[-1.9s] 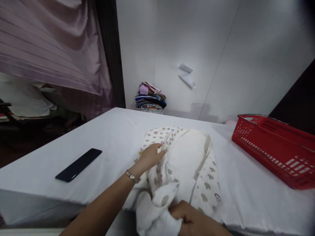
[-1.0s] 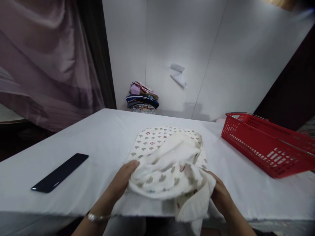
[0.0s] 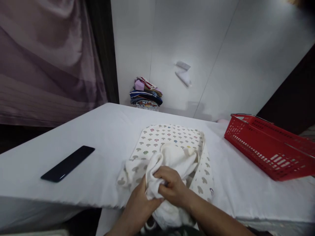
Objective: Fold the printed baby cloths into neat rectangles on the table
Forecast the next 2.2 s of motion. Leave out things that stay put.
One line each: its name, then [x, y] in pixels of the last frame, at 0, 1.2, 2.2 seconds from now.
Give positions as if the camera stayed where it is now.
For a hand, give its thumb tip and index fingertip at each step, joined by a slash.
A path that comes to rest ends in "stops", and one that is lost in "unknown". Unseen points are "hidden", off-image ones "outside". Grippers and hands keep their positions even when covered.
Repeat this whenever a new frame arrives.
white mushroom-print baby cloth: [167, 167] [182, 107] [163, 146]
left hand: [161, 199]/[156, 173] [147, 70]/[149, 71] [126, 163]/[123, 157]
right hand: [159, 184]/[153, 182] [235, 78]/[225, 86] [204, 161]/[209, 154]

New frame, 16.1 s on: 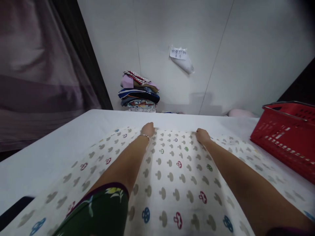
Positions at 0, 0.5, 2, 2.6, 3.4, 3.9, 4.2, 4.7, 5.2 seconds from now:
white mushroom-print baby cloth: [175, 176] [174, 178] [173, 176] [170, 171] [169, 168] [171, 167] [170, 167] stops
left hand: [153, 127]/[153, 126] [153, 128]/[153, 129] [162, 129]/[164, 128] [174, 137]/[172, 131] stops
right hand: [198, 133]/[196, 133] [195, 132]/[194, 132] [185, 132]/[183, 131] [187, 133]/[183, 130] [241, 144]/[244, 144] [237, 144]/[235, 138] [234, 142]/[232, 142] [241, 132]/[240, 135] [243, 137]/[244, 138]

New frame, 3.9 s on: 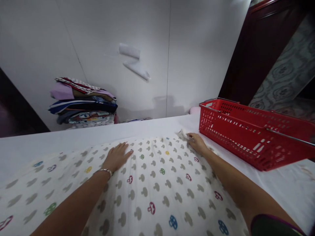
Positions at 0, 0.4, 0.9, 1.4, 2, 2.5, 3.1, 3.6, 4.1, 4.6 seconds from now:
white mushroom-print baby cloth: [127, 188] [126, 188] [126, 188] [126, 188] [127, 190] [134, 189] [117, 209] [109, 217] [108, 231] [129, 201]
left hand: [131, 152]/[128, 144] [131, 152]/[128, 145] [131, 152]/[128, 145] [131, 152]/[128, 145] [131, 152]/[128, 145] [133, 151]/[129, 146] outside outside outside [153, 200]/[153, 185]
right hand: [189, 141]/[187, 136] [187, 140]/[186, 140] [191, 129]/[191, 132] [195, 132]/[196, 133] [210, 144]/[211, 142] [292, 205]/[283, 200] [291, 207]/[287, 207] [306, 224]/[303, 225] unknown

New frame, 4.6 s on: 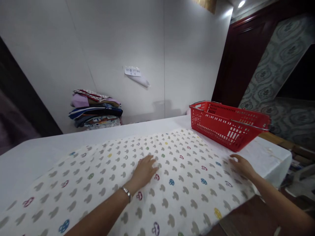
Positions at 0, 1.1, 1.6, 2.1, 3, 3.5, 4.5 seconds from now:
white mushroom-print baby cloth: [140, 174] [135, 187] [118, 202] stops
left hand: [157, 168]/[156, 162] [154, 160]/[153, 157] [152, 180]/[153, 184] [156, 184]/[157, 181] [156, 180]/[155, 182] [154, 177]/[154, 183] [156, 179]/[155, 183]
right hand: [230, 159]/[229, 158] [176, 158]/[170, 153] [162, 181]/[160, 180] [160, 182]/[157, 175] [164, 182]/[158, 179] [160, 188]/[154, 186] [176, 194]/[171, 189]

